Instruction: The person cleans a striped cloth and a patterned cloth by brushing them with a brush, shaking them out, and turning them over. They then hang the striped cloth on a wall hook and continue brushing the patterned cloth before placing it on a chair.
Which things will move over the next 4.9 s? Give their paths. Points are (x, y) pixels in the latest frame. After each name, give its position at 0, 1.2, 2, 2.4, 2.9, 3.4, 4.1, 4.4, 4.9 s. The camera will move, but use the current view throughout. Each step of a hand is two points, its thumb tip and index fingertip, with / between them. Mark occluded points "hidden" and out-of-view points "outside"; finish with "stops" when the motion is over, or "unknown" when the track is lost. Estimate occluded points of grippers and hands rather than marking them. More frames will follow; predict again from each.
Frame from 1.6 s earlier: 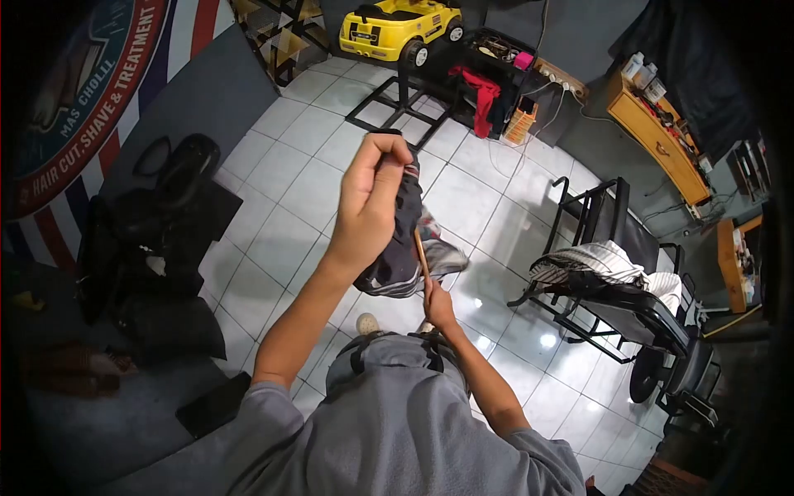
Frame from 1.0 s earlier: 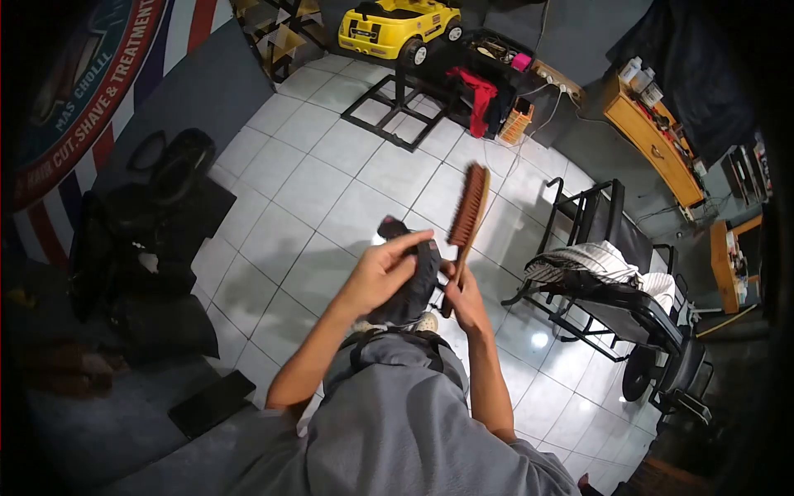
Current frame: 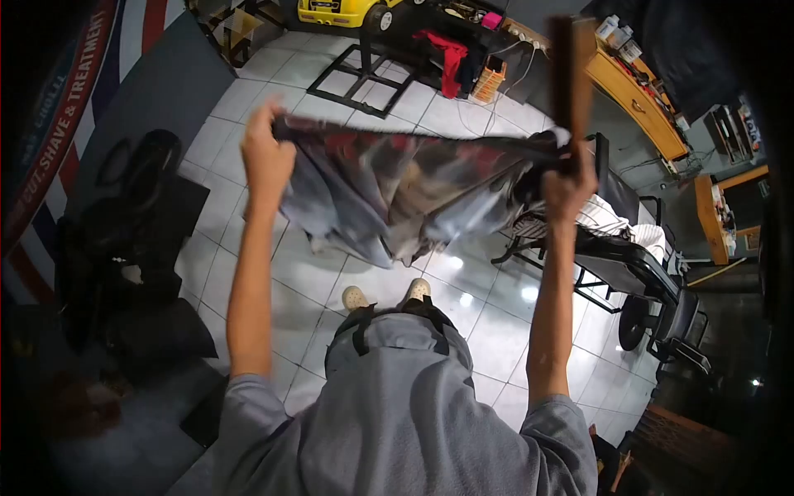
colorful patterned cloth: (403, 186) (397, 238) (387, 258) (397, 252) (402, 240) (398, 279) (392, 305) (390, 307) (405, 264)
wooden hand brush: (571, 97) (571, 179) (453, 282) (490, 190) (449, 282) (484, 272) (444, 305) (435, 317) (497, 215)
left hand: (280, 141)/(283, 100) (307, 188)/(301, 149) (337, 313)/(337, 302) (324, 212)/(327, 190) (334, 302)/(346, 296) (331, 324)/(340, 298) (341, 325)/(337, 334) (347, 336)/(342, 339) (339, 237)/(340, 234)
right hand: (556, 165)/(566, 145) (544, 233)/(548, 204) (463, 322)/(458, 311) (504, 243)/(505, 227) (475, 311)/(473, 306) (478, 331)/(471, 317) (450, 337)/(449, 342) (441, 343)/(446, 345) (479, 251)/(481, 255)

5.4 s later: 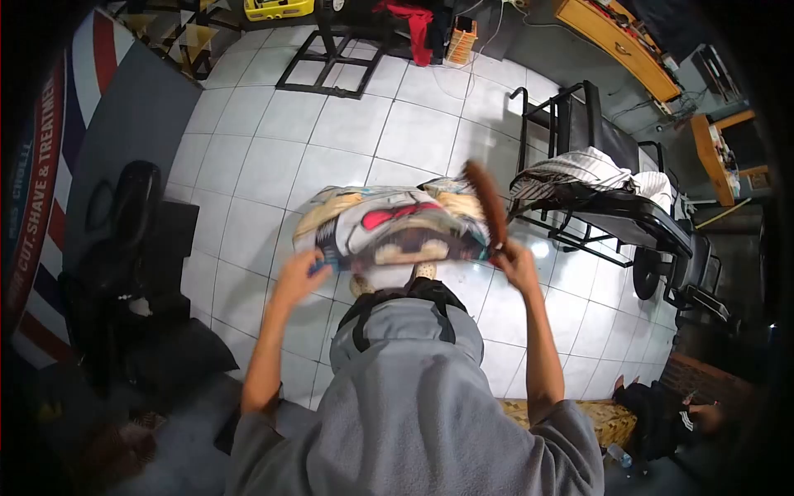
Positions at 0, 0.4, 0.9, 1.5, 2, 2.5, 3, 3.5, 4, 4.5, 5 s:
colorful patterned cloth: (397, 227) (387, 249) (387, 258) (391, 249) (389, 261) (396, 277) (393, 291) (406, 215) (433, 200) (397, 193) (362, 161)
wooden hand brush: (489, 211) (467, 276) (572, 202) (560, 210) (546, 258) (598, 276) (655, 328) (544, 172) (398, 195) (435, 200) (440, 181)
left hand: (326, 273)/(320, 261) (317, 310)/(324, 298) (259, 239)/(256, 216) (263, 244)/(272, 234) (281, 302)/(287, 294) (253, 307)/(253, 297) (211, 296)/(205, 292) (298, 218)/(303, 217) (396, 245)/(411, 248) (390, 208)/(401, 199) (328, 168)/(341, 145)
right hand: (495, 253)/(498, 251) (472, 318)/(473, 313) (527, 249)/(536, 239) (534, 256)/(540, 243) (525, 297)/(531, 287) (538, 302)/(545, 304) (587, 307)/(594, 318) (512, 221)/(516, 225) (412, 269)/(419, 259) (417, 283)/(419, 267) (464, 236)/(454, 235)

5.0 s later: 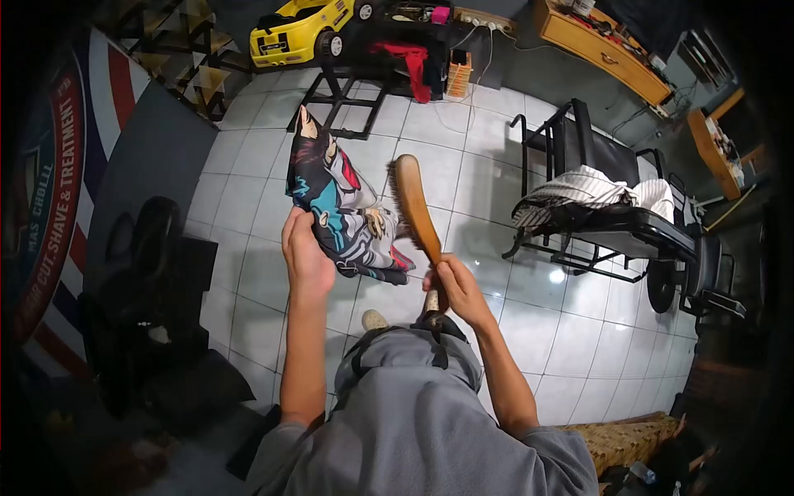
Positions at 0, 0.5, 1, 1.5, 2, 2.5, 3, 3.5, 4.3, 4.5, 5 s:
colorful patterned cloth: (341, 205) (285, 127) (320, 235) (347, 138) (317, 216) (422, 198) (286, 251) (397, 257) (370, 240) (405, 234) (293, 281)
wooden hand brush: (417, 217) (360, 192) (471, 307) (410, 181) (459, 312) (400, 189) (457, 321) (458, 202) (484, 270) (469, 212) (433, 300)
left hand: (312, 212)/(323, 192) (293, 153)/(309, 134) (237, 169)/(257, 149) (361, 170)/(375, 172) (234, 141)/(262, 135) (320, 151)/(346, 150) (193, 182)/(221, 168) (396, 190)/(411, 186) (332, 183)/(347, 172) (408, 204)/(418, 197) (243, 244)/(247, 222)
right hand: (441, 265)/(434, 266) (389, 247)/(391, 250) (470, 310)/(471, 325) (418, 250)/(401, 273) (457, 312)/(466, 323) (421, 246)/(409, 260) (462, 324)/(471, 337) (453, 269)/(423, 275) (486, 284)/(477, 302) (471, 257)/(448, 272) (437, 310)/(452, 314)

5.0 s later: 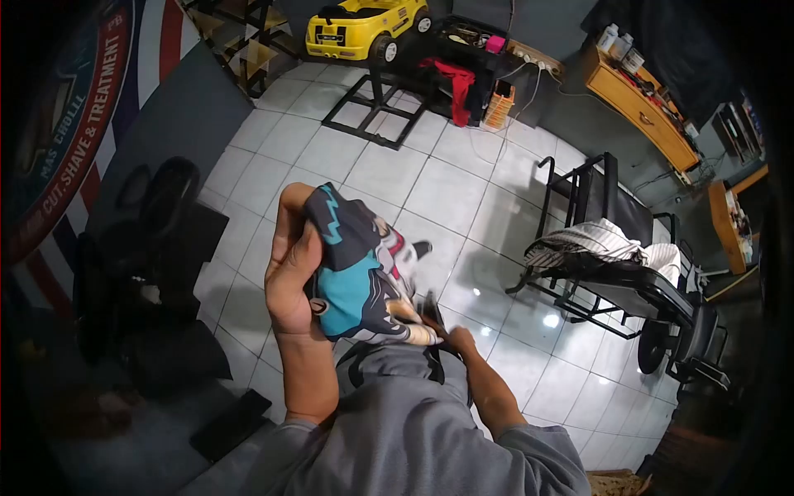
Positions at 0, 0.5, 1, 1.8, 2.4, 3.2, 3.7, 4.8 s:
colorful patterned cloth: (360, 273) (406, 267) (369, 256) (422, 273) (337, 266) (322, 274) (341, 286) (389, 285)
wooden hand brush: (435, 320) (470, 250) (404, 296) (496, 225) (447, 335) (393, 290) (455, 269) (478, 274)
left hand: (316, 224)/(323, 203) (385, 220)/(394, 214) (336, 195)/(346, 187) (406, 213)/(403, 211) (252, 195)/(262, 172) (256, 217)/(261, 194) (279, 214)/(284, 199) (360, 228)/(367, 208)
right hand: (438, 331)/(451, 337) (473, 281)/(464, 293) (413, 306)/(417, 311) (488, 276)/(461, 295) (458, 346)/(462, 351) (388, 304)/(393, 303) (463, 290)/(456, 304) (471, 294)/(472, 310)

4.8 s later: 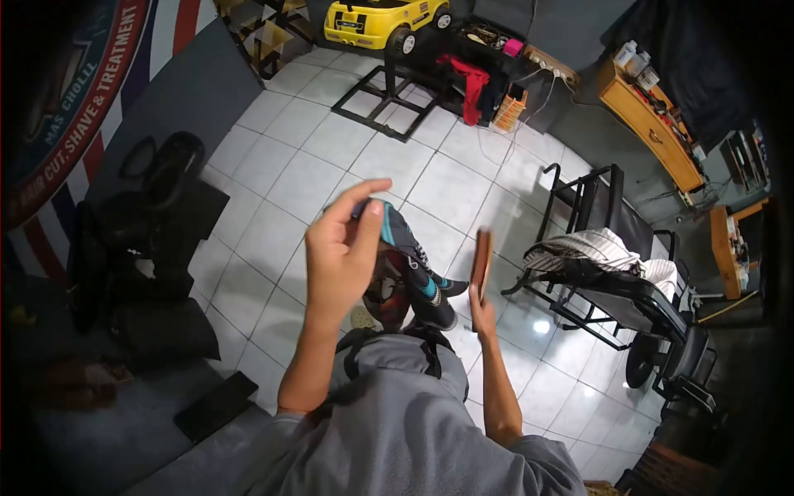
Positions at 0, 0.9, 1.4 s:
colorful patterned cloth: (403, 267) (408, 270) (443, 272)
wooden hand brush: (480, 270) (469, 210) (529, 190)
left hand: (380, 205)/(387, 186) (334, 240)/(343, 228) (386, 254)/(392, 245)
right hand: (472, 289)/(471, 305) (481, 279)/(483, 271) (524, 253)/(525, 242)

